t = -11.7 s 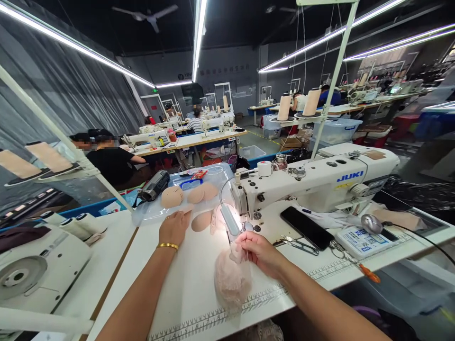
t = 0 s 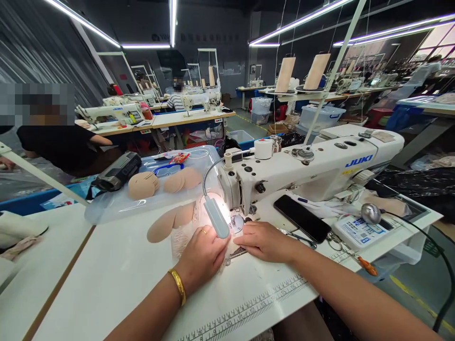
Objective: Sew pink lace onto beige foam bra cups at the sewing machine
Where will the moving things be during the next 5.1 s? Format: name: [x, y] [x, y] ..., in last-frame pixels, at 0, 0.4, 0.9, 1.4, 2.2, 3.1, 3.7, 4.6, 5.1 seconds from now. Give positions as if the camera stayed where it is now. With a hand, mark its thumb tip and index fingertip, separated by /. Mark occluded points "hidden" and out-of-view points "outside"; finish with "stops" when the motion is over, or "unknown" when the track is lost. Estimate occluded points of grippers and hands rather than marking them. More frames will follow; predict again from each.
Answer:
pink lace bra cup piece: [226, 244] [229, 245] [230, 246] [232, 240] [225, 237] [218, 320] [232, 308] [233, 306] [256, 296]
left hand: [224, 243]/[228, 243] [225, 245]/[230, 243] [226, 245]/[232, 242] [226, 235]/[233, 231] [218, 229]/[226, 224] [197, 292]/[202, 275] [211, 291]/[219, 276] [215, 282]/[221, 269] outside
right hand: [244, 243]/[241, 248] [244, 242]/[243, 248] [245, 241]/[243, 246] [246, 234]/[247, 240] [245, 233]/[238, 235] [240, 328]/[241, 258] [247, 312]/[246, 252] [250, 301]/[246, 251] [249, 278]/[239, 254]

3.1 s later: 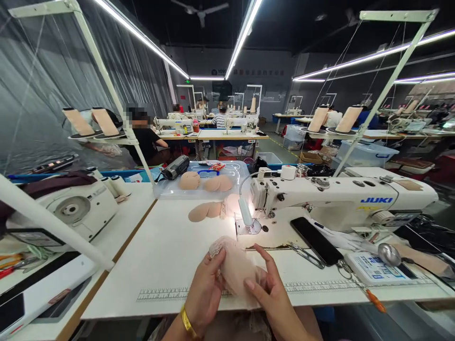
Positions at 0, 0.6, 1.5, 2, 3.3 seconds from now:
pink lace bra cup piece: [236, 270] [246, 268] [247, 266] [264, 266] [254, 253]
left hand: [226, 246]/[229, 243] [236, 248]/[239, 246] [240, 242]/[242, 242] [254, 284]/[250, 282] [241, 252]/[243, 255]
right hand: [251, 273]/[256, 244] [256, 270]/[261, 242] [259, 263]/[260, 241] [260, 259]/[255, 240] [267, 232]/[258, 234]

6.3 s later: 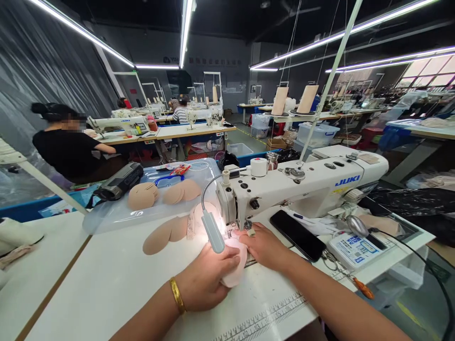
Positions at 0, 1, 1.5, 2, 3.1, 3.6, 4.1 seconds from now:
pink lace bra cup piece: [235, 260] [237, 250] [235, 248] [235, 246] [234, 245] [227, 250] [212, 267]

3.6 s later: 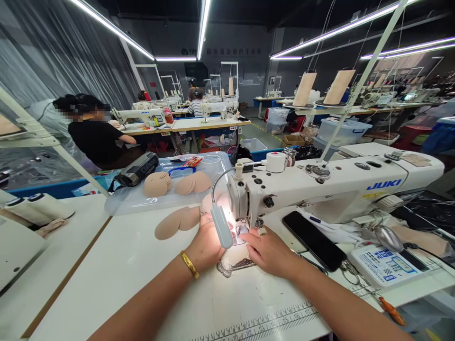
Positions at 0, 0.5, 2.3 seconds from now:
pink lace bra cup piece: [235, 246] [218, 261] [230, 245]
left hand: [229, 235]/[235, 238] [213, 245]/[208, 254] [228, 237]/[229, 239]

